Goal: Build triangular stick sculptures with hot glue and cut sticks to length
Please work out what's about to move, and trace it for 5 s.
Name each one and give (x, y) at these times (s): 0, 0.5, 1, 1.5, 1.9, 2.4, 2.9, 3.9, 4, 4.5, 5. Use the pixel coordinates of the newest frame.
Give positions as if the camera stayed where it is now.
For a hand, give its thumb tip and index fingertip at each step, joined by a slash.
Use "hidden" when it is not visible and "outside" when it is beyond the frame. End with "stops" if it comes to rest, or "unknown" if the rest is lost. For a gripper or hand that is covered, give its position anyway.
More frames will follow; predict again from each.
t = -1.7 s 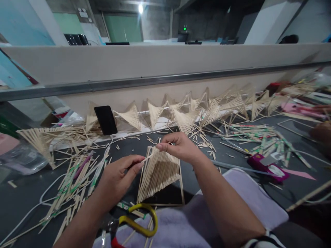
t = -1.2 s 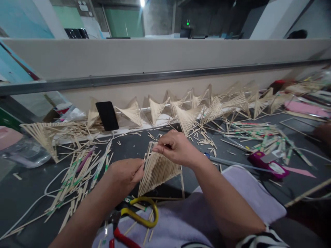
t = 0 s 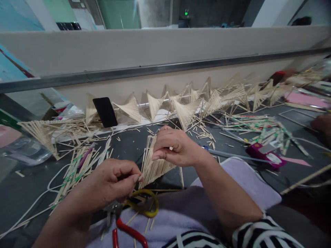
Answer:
single wooden stick: (147, 169) (145, 145) (107, 156) (144, 146) (146, 148) (146, 150) stops
left hand: (139, 179)/(138, 189) (116, 155)/(120, 149) (118, 158)/(123, 158) (140, 153)/(142, 157) (143, 152)/(146, 156) (145, 152)/(148, 152) (145, 156)/(147, 155) (146, 161)/(146, 159) (146, 161)/(145, 160) (147, 160)/(145, 160) (149, 156)/(148, 158)
right hand: (152, 159)/(158, 158) (164, 130)/(162, 138) (141, 160)/(141, 162) (153, 135)/(151, 137) (151, 137)/(149, 138) (151, 139)/(150, 140) stops

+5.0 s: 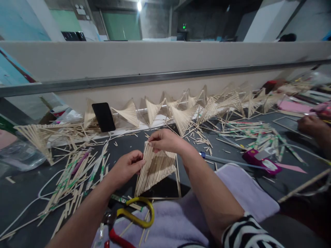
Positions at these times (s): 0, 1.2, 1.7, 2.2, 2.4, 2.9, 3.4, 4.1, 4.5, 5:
blue hot glue gun: (202, 155) (202, 155) (202, 155) (202, 155) (199, 163) (202, 159) (195, 148) (177, 148) (174, 149) (174, 148)
right hand: (150, 145)/(148, 146) (179, 155)/(171, 145) (136, 239)/(131, 222) (176, 205)/(167, 197) (210, 169)/(208, 167) (204, 163)/(202, 163) (192, 162)/(189, 150) (172, 156)/(170, 154) (170, 156)/(168, 155) (166, 155)/(165, 151)

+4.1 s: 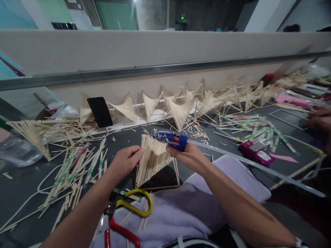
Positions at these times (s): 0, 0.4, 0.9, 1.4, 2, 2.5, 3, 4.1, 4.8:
blue hot glue gun: (173, 140) (170, 141) (170, 140) (171, 138) (170, 138) (171, 137) (171, 138) (197, 148) (198, 149)
right hand: (168, 148)/(166, 146) (166, 148)/(165, 148) (163, 147)/(162, 143) (164, 147)/(163, 141) (164, 147)/(164, 141) (165, 146)/(163, 139) (165, 147)/(163, 142) (195, 143)/(191, 154) (150, 139)/(151, 134)

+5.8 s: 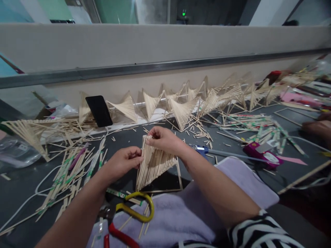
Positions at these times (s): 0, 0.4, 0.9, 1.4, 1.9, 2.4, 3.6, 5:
left hand: (145, 159)/(145, 161) (142, 164)/(142, 162) (142, 164)/(141, 162) (142, 164)/(141, 163) (142, 165)/(141, 163) (141, 167)/(140, 164) (142, 164)/(142, 163) (143, 163)/(141, 163)

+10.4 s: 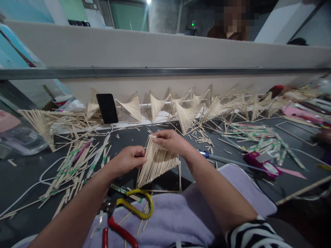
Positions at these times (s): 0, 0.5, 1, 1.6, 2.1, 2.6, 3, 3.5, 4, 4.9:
triangular stick sculpture: (158, 162) (158, 162) (159, 161) (159, 161) (158, 161) (152, 155) (152, 151) (158, 148) stops
left hand: (149, 160)/(145, 161) (148, 160)/(145, 161) (148, 160)/(146, 161) (147, 160)/(144, 161) (147, 160)/(143, 161) (142, 152)/(138, 152) (144, 149)/(141, 150) (150, 152)/(147, 153) stops
right hand: (153, 141)/(150, 140) (155, 131)/(155, 138) (154, 134)/(156, 138) (157, 141)/(156, 142) (169, 126)/(166, 123) (178, 144)/(174, 135) (171, 155)/(173, 151) (149, 169)/(153, 153) (149, 169)/(149, 163) (151, 171)/(150, 167)

